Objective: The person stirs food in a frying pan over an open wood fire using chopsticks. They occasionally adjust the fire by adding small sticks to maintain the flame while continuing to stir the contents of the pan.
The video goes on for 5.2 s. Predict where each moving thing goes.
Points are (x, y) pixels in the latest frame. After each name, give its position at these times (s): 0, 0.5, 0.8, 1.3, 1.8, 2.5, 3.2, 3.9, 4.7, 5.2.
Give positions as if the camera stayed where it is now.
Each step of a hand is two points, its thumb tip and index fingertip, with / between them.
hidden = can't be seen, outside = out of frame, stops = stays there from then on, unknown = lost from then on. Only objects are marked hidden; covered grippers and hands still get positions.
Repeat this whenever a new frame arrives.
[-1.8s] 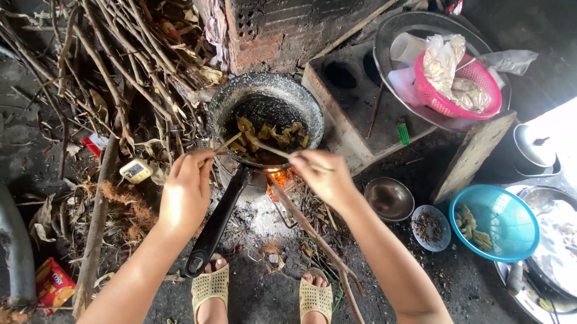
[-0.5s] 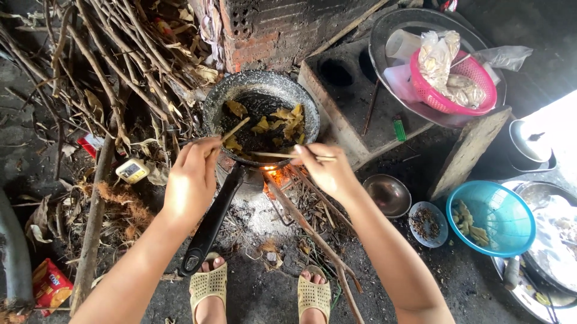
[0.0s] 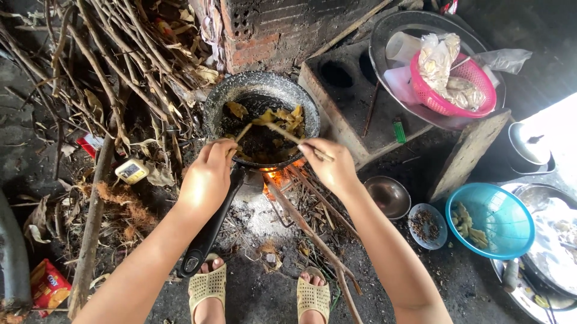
wooden chopstick: (236, 140) (259, 137) (259, 133) (216, 131) (198, 150) (205, 138) (241, 171) (228, 140) (233, 137) (323, 147)
wooden chopstick: (299, 141) (300, 134) (302, 131) (326, 140) (314, 166) (308, 132) (246, 170) (233, 145) (242, 144) (327, 141)
yellow fried food pieces: (278, 121) (281, 123) (282, 123) (277, 124) (271, 124) (257, 122) (235, 125) (230, 111) (231, 114) (234, 133)
left hand: (233, 154)/(233, 147) (257, 145)/(259, 138) (264, 137)/(262, 130) (219, 141)/(217, 137) (184, 159)/(189, 155) (193, 150)/(196, 146) (253, 202)/(250, 197) (223, 238)/(223, 213) (230, 239)/(232, 218) (234, 245)/(240, 243)
right hand: (303, 151)/(301, 147) (301, 139)/(301, 137) (305, 135)/(306, 134) (324, 139)/(326, 148) (322, 164)/(321, 177) (307, 139)/(312, 141) (260, 200)/(254, 187) (227, 124)/(228, 141) (230, 135)/(230, 152) (327, 150)/(327, 142)

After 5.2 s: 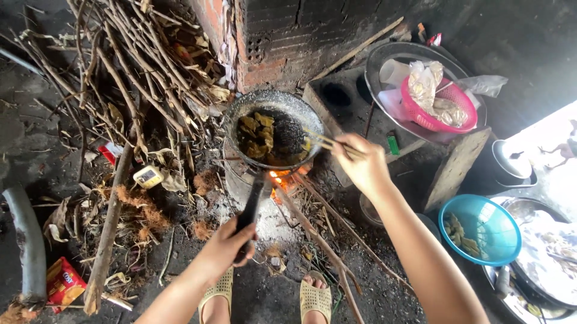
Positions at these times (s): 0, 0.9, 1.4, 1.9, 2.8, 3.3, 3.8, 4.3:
wooden chopstick: (332, 148) (285, 141) (296, 145) (284, 152) (305, 122) (283, 119) (290, 136) (253, 122)
wooden chopstick: (334, 142) (286, 138) (298, 141) (286, 149) (310, 118) (288, 116) (298, 130) (311, 136)
yellow fried food pieces: (258, 135) (262, 134) (273, 136) (287, 137) (287, 137) (287, 137) (287, 137) (283, 130)
left hand: (254, 231)/(258, 231) (262, 233)/(265, 218) (262, 233)/(264, 217) (261, 235)/(262, 222) (314, 132)/(299, 135) (289, 125)/(287, 124) (297, 134)/(295, 135) (258, 124)/(259, 120)
right hand: (335, 150)/(335, 143) (288, 148)/(286, 142) (294, 139)/(294, 143) (296, 162)/(292, 152) (318, 145)/(337, 108) (326, 290)/(333, 299) (299, 123)/(303, 119) (319, 148)/(316, 148)

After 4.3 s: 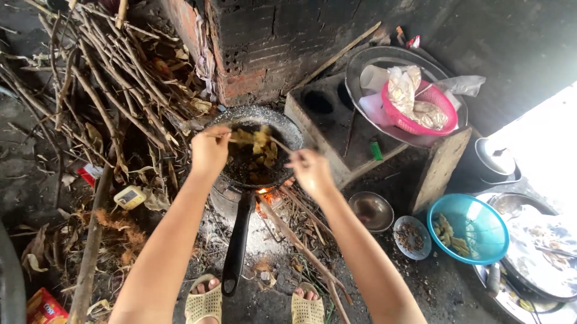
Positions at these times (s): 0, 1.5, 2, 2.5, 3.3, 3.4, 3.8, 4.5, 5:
wooden chopstick: (225, 139) (229, 151) (211, 141) (217, 154) (236, 166) (229, 160) (240, 168) (236, 176) (194, 165)
wooden chopstick: (285, 149) (270, 155) (303, 148) (275, 155) (284, 159) (287, 154) (280, 165) (238, 179) (198, 168)
long forked firewood stick: (302, 249) (302, 249) (302, 249) (302, 249) (302, 249) (302, 249) (302, 249) (302, 249) (314, 251)
thin firewood stick: (311, 214) (311, 214) (311, 214) (311, 214) (311, 214) (311, 214) (311, 214) (317, 222) (346, 248)
left hand: (231, 140)/(232, 136) (233, 155)/(245, 151) (218, 144)/(207, 148) (215, 153)/(209, 176) (235, 170)/(229, 183) (234, 166)/(224, 183) (239, 168)/(230, 188) (238, 176)/(237, 171) (199, 169)/(200, 165)
right hand: (293, 161)/(291, 161) (283, 159)/(281, 162) (295, 151)/(302, 161) (286, 159)/(288, 163) (294, 157)/(296, 170) (296, 155)/(298, 169) (289, 165)/(293, 182) (309, 230)/(316, 218) (311, 250)/(304, 231)

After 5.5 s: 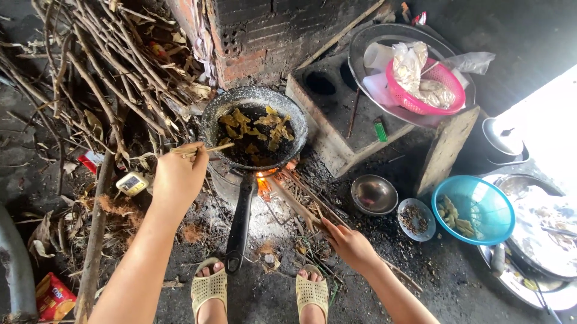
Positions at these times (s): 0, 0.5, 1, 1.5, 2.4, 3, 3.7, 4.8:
wooden chopstick: (203, 150) (201, 152) (206, 154) (206, 154) (215, 158) (217, 160) (217, 159) (265, 139)
wooden chopstick: (206, 152) (205, 154) (211, 155) (210, 155) (220, 158) (221, 160) (220, 160) (282, 141)
long forked firewood stick: (328, 229) (386, 247) (396, 232) (339, 211) (377, 228) (379, 226) (359, 216) hidden
thin firewood stick: (347, 227) (347, 227) (347, 227) (339, 219) (348, 207) (362, 224) (335, 199) hidden
left hand: (203, 155)/(203, 151) (207, 155)/(209, 167) (206, 158)/(206, 153) (206, 158)/(203, 157) (214, 159)/(213, 159) (217, 163)/(212, 165) (214, 160)/(209, 165) (268, 156)/(260, 158)
right hand: (329, 240)/(326, 218) (424, 278)/(416, 255) (398, 236)/(387, 220) (344, 206)/(342, 201) (363, 227)/(353, 207) (373, 222)/(369, 208) (359, 213)/(356, 211) (269, 145)/(268, 138)

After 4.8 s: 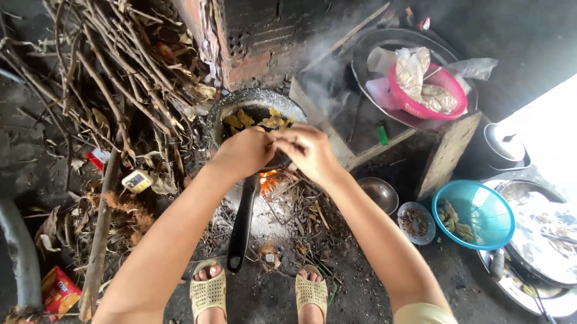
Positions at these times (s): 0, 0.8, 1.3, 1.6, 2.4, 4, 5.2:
wooden chopstick: (269, 140) (249, 151) (253, 150) (245, 154) (251, 159) (236, 160) (224, 145)
wooden chopstick: (285, 141) (251, 152) (255, 150) (249, 154) (253, 160) (240, 162) (304, 147)
yellow fried food pieces: (259, 121) (259, 121) (259, 121) (259, 121) (259, 121) (259, 121) (265, 133)
long forked firewood stick: hidden (366, 239) (366, 239) (366, 239) (367, 229) (316, 186) (316, 186)
thin firewood stick: hidden (369, 250) (369, 250) (369, 250) (359, 233) (343, 218) (343, 218)
left hand: (271, 156)/(263, 157) (244, 154)/(244, 151) (250, 159)/(249, 151) (253, 165)/(244, 166) (254, 165)/(249, 166) (249, 151)/(246, 174) (234, 150)/(230, 153)
right hand: (273, 145)/(271, 138) (344, 242)/(343, 233) outside (343, 275)/(338, 267) (385, 228)/(381, 234) (373, 232)/(373, 222) (303, 153)/(302, 152)

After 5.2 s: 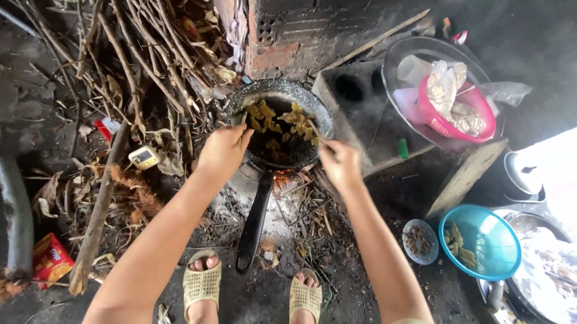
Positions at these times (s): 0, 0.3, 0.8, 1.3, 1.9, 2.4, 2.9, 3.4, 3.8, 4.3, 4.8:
wooden chopstick: (242, 129) (251, 141) (238, 130) (263, 150) (244, 127) (238, 139) (250, 155) (235, 151) (256, 156) (266, 152) (259, 145)
wooden chopstick: (323, 144) (310, 144) (322, 131) (314, 153) (349, 136) (336, 156) (346, 146) (329, 152) (310, 148) (322, 149) (331, 142)
yellow fried food pieces: (282, 123) (274, 128) (282, 125) (280, 123) (282, 119) (278, 136) (282, 131) (280, 129) (281, 123) stops
left hand: (251, 135)/(247, 138) (260, 143)/(256, 153) (248, 143)/(247, 143) (267, 150)/(269, 157) (251, 133)/(247, 136) (243, 144)/(245, 152) (255, 153)/(256, 165) (243, 153)/(243, 156) (258, 161)/(261, 164) (270, 161)/(270, 160) (264, 156)/(263, 154)
right hand: (321, 149)/(320, 148) (318, 140)/(314, 152) (324, 136)/(323, 141) (323, 147)/(319, 163) (347, 130)/(344, 142) (338, 148)/(335, 164) (351, 133)/(347, 147) (340, 139)/(335, 155) (319, 147)/(318, 154) (327, 153)/(327, 159) (329, 146)/(332, 148)

